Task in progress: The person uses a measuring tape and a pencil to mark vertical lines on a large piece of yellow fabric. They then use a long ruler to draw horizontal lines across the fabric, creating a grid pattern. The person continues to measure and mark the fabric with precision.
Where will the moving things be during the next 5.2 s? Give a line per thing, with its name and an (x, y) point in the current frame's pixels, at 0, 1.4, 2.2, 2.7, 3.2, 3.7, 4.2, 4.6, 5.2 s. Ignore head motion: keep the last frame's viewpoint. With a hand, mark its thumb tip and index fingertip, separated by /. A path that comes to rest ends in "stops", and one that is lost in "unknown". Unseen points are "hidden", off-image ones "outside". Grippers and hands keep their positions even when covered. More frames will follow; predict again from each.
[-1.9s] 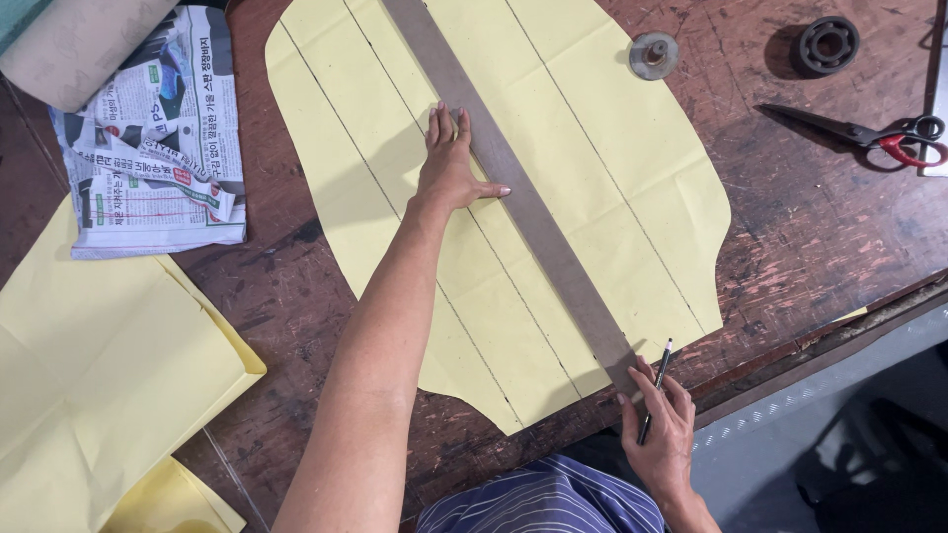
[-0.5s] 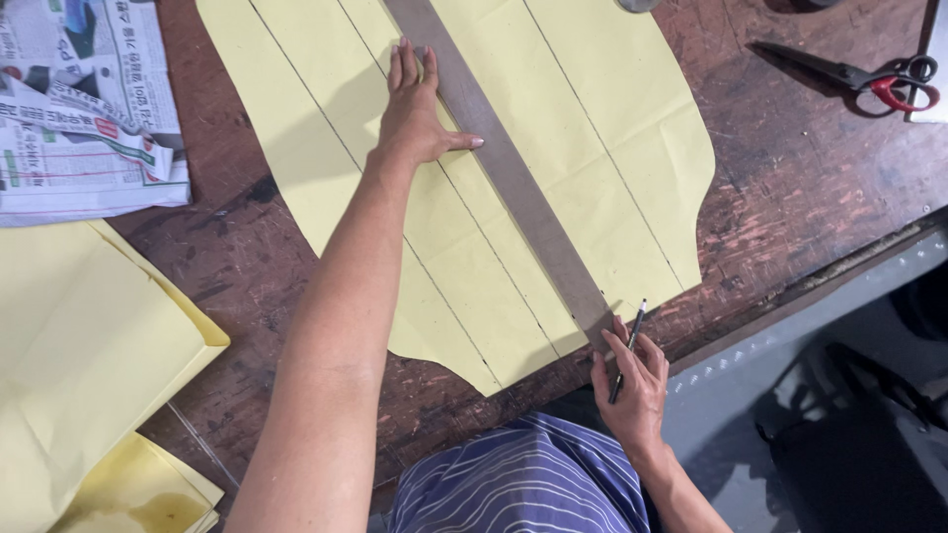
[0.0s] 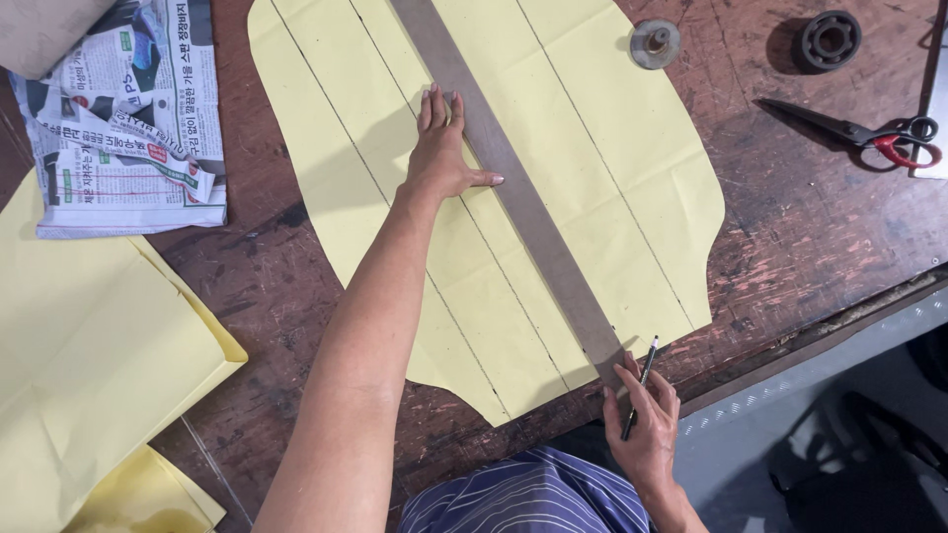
long brown ruler: (507, 175) (517, 196) (515, 173) (520, 173) (538, 156) (541, 118) (679, 121) (695, 118) (669, 109)
black pencil: (640, 386) (601, 265) (454, 16) outside hidden hidden hidden hidden (712, 228)
black tape measure: hidden hidden (342, 322) (342, 322) (342, 322) (342, 322) (342, 322) (342, 322) (289, 352)
round silver metal weight: (655, 44) (655, 44) (655, 44) (655, 44) (655, 44) (655, 44) outside outside (636, 50)
left hand: (500, 186)/(452, 93) (499, 191)/(452, 98) (489, 201)/(451, 117) (492, 196)/(449, 109) (506, 169)/(463, 84) (546, 329)/(522, 283) (511, 357)/(488, 317) (475, 364)/(448, 336) (324, 353)/(269, 338)
right hand: (609, 397)/(619, 366) (599, 264)/(590, 248) (448, 18)/(448, 20) outside (668, 404)/(678, 391) (658, 341)/(658, 345) (741, 341)/(748, 343) (783, 336)/(792, 329) (682, 271)/(683, 233)

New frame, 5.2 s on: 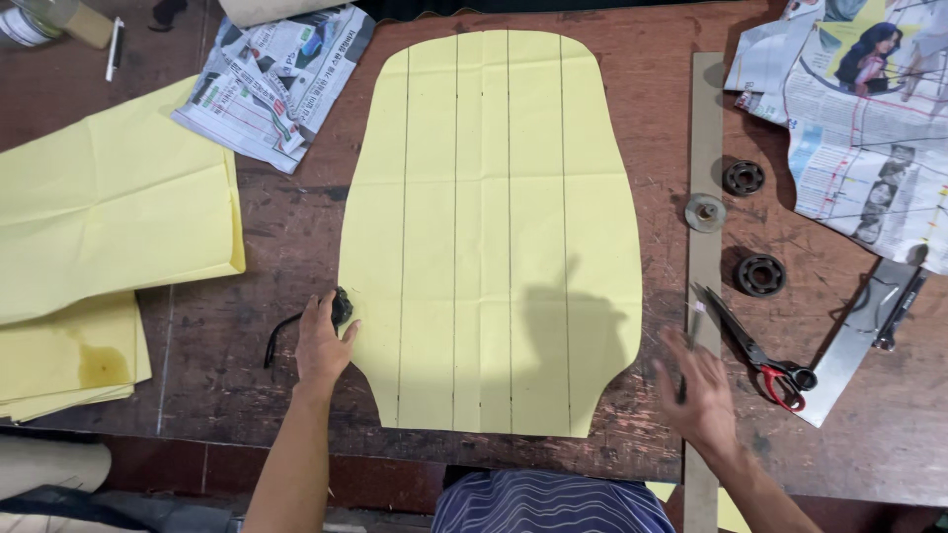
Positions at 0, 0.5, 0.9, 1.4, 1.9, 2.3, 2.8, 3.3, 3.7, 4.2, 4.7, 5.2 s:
black pencil: (690, 341) (612, 341) (550, 363) (544, 362) (619, 156) (503, 226) (440, 295) (388, 338) (392, 339) stops
black tape measure: (338, 308) (361, 339) (511, 407) (504, 432) (451, 469) (393, 483) (361, 464) (363, 471) stops
left hand: (359, 325)/(330, 292) (371, 339)/(368, 332) (521, 395)/(520, 389) (518, 435)/(503, 419) (465, 479)/(451, 456) (402, 473)/(399, 473) (372, 456)/(368, 462) (376, 463)/(371, 471) stops
right hand: (660, 368)/(668, 334) (590, 362)/(591, 331) (530, 385)/(525, 369) (535, 403)/(529, 392) (592, 176)/(593, 171) (488, 252)/(481, 229) (437, 320)/(423, 307) (391, 362)/(376, 349) (400, 364)/(381, 349) stops

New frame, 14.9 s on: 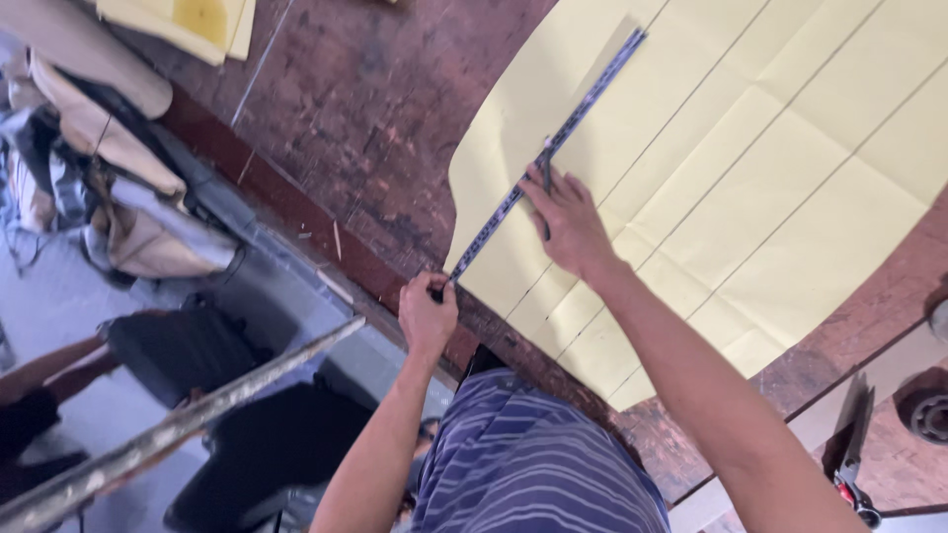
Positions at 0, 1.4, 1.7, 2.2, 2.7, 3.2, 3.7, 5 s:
black pencil: (547, 188) (732, 22) (686, 66) (669, 72) (665, 74) (739, 173) (780, 211) (727, 245)
black tape measure: (437, 293) (438, 294) (426, 317) (419, 314) (416, 317) (418, 324) (511, 397) (534, 389)
left hand: (449, 287)/(443, 282) (452, 286)/(446, 283) (442, 304)/(437, 302) (435, 305)/(431, 301) (434, 308)/(429, 304) (434, 315)/(430, 311) (529, 388)/(525, 383) (548, 389)/(544, 387)
right hand: (534, 216)/(522, 183) (718, 16)/(697, 18) (655, 62)/(652, 59) (638, 70)/(637, 71) (635, 72)/(634, 76) (711, 162)/(714, 133) (767, 196)/(779, 168) (696, 240)/(718, 213)

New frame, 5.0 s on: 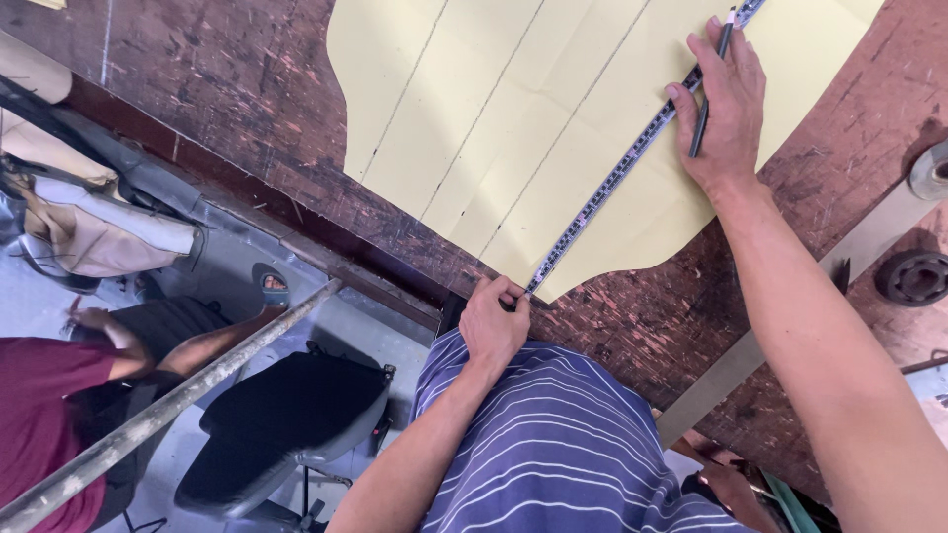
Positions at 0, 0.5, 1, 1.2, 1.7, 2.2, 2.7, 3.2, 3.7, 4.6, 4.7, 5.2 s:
long brown ruler: (867, 244) (867, 244) (867, 244) (867, 244) (867, 244) (867, 244) (867, 244) (852, 264) (885, 283) (578, 59) (573, 71) (566, 70)
black pencil: (711, 84) (768, 71) (831, 9) (832, 10) (833, 13) (827, 16) outside (785, 407) (811, 412) (741, 53) (776, 89) (935, 256)
black tape measure: (508, 302) (512, 312) (512, 320) (512, 317) (512, 318) (512, 318) (485, 309) (430, 237) (427, 163) (405, 210) stops
left hand: (523, 299)/(518, 298) (526, 307)/(520, 307) (526, 316)/(519, 314) (525, 313)/(518, 312) (526, 313)/(519, 314) (525, 313)/(518, 313) (506, 301)/(500, 302) (454, 223)/(440, 191) (483, 223)/(465, 142) (484, 116)/(454, 42) (497, 87)/(470, 16) (496, 38)/outside
right hand: (671, 87)/(695, 41) (756, 48)/(770, 1) (781, 3)/outside (778, 9)/(770, 4) (780, 7)/(771, 6) (775, 8)/(769, 8) (938, 142)/(929, 130) (741, 370)/(786, 386) (806, 385)/(812, 388) (705, 57)/(713, 27) (741, 82)/(754, 55) (888, 238)/(942, 222)

